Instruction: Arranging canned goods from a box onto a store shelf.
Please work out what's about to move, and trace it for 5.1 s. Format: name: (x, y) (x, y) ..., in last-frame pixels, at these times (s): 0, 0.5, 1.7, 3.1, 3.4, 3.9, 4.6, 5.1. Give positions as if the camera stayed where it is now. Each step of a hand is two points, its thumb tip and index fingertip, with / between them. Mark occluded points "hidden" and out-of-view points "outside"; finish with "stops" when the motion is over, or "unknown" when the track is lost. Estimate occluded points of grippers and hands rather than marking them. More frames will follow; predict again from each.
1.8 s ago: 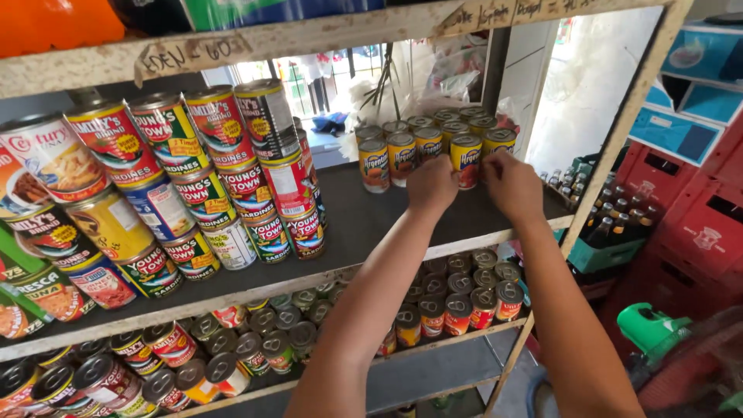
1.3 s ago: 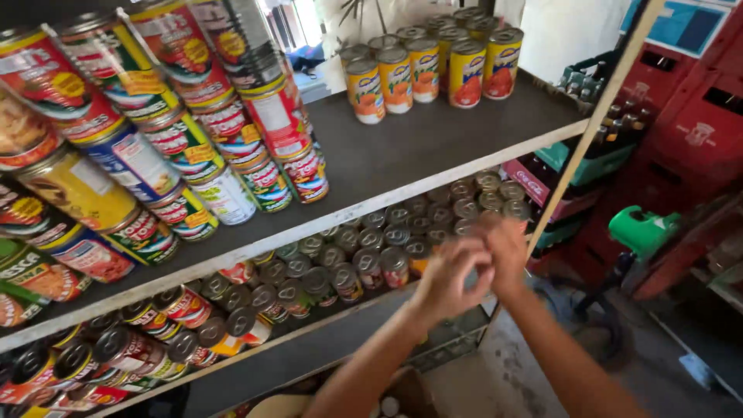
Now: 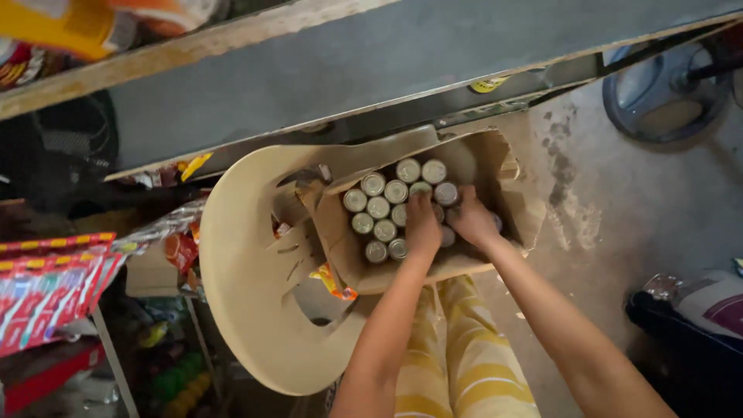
left hand: (433, 210)/(429, 189) (432, 219)/(445, 192) unknown
right hand: (448, 210)/(459, 191) (446, 201)/(461, 169) unknown

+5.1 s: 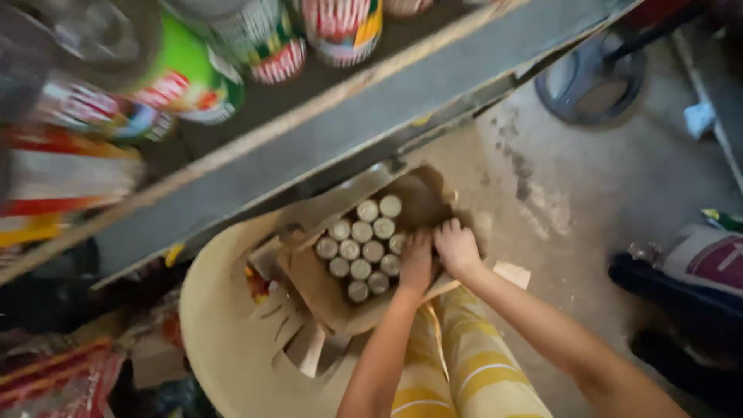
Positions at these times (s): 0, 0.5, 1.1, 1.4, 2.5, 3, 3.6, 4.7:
left hand: (434, 250)/(433, 233) (577, 250)/(542, 192) unknown
right hand: (448, 248)/(446, 235) (566, 231)/(589, 175) unknown

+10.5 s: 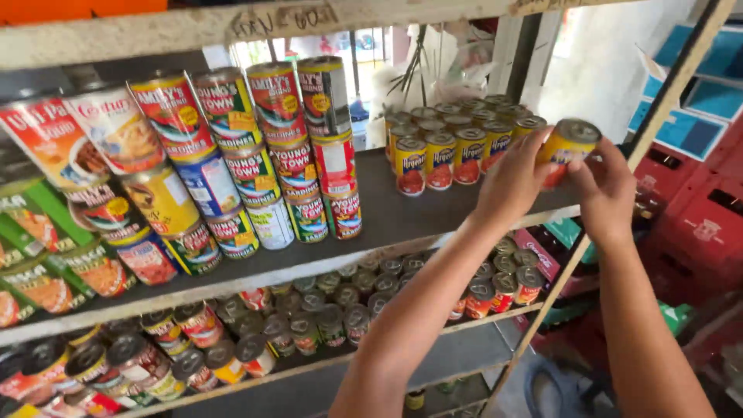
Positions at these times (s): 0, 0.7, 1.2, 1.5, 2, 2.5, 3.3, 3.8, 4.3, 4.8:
yellow Argentina can: (567, 151) (532, 153) (543, 153) (515, 166) stops
yellow Argentina can: hidden hidden hidden hidden hidden hidden hidden outside outside (416, 350)
left hand: (554, 167)/(547, 126) (521, 164)/(507, 155) (526, 169)/(519, 162) (512, 219)/(520, 188) (404, 363)/(407, 348) outside outside outside outside (430, 370)/(420, 329)
right hand: (572, 162)/(583, 133) (538, 167)/(541, 145) (557, 163)/(572, 136) (521, 207)/(523, 189) (422, 364)/(412, 347) outside outside outside outside (415, 355)/(416, 332)

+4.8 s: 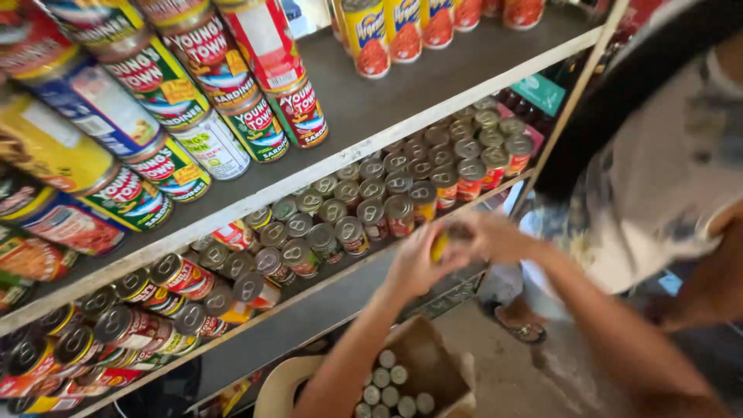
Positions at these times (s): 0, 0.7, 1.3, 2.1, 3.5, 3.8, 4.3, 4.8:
yellow Argentina can: (450, 244) outside (516, 8) outside stops
yellow Argentina can: hidden hidden hidden hidden hidden (412, 344) (485, 215) outside
left hand: (467, 262)/(448, 220) (535, 21)/outside (506, 35)/(493, 30) (503, 123)/(514, 85) (407, 379)/(407, 366) (424, 371)/(416, 350) (481, 252)/(458, 213) (532, 23)/outside
right hand: (447, 249)/(441, 224) outside (519, 12)/outside (543, 86)/(552, 52) (413, 374)/(412, 364) (415, 360)/(417, 338) (489, 238)/(490, 206) (549, 16)/outside

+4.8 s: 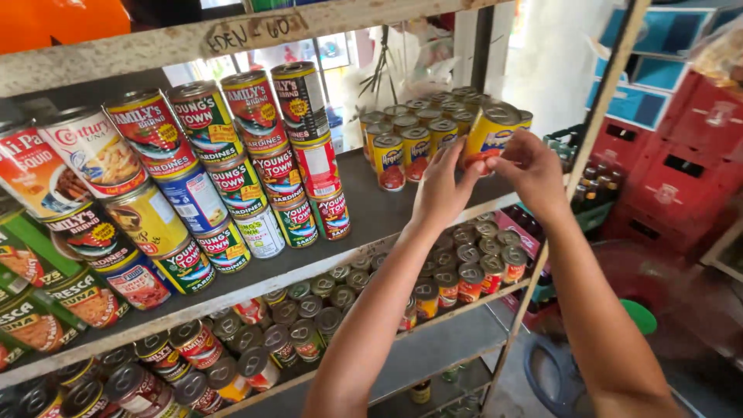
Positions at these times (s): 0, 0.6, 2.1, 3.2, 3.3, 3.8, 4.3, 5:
yellow Argentina can: (489, 137) (467, 147) hidden hidden hidden (464, 131) stops
yellow Argentina can: hidden hidden hidden outside outside (479, 215) (427, 145) (427, 152)
left hand: (480, 165)/(463, 137) (468, 176)/(457, 167) outside outside outside/(427, 411) (483, 246)/(459, 187) (423, 151)/(406, 115) (419, 179)/(405, 169)
right hand: (493, 161)/(498, 137) (477, 172)/(487, 163) outside outside outside (474, 243)/(478, 193) (425, 144)/(442, 125) (443, 162)/(452, 153)

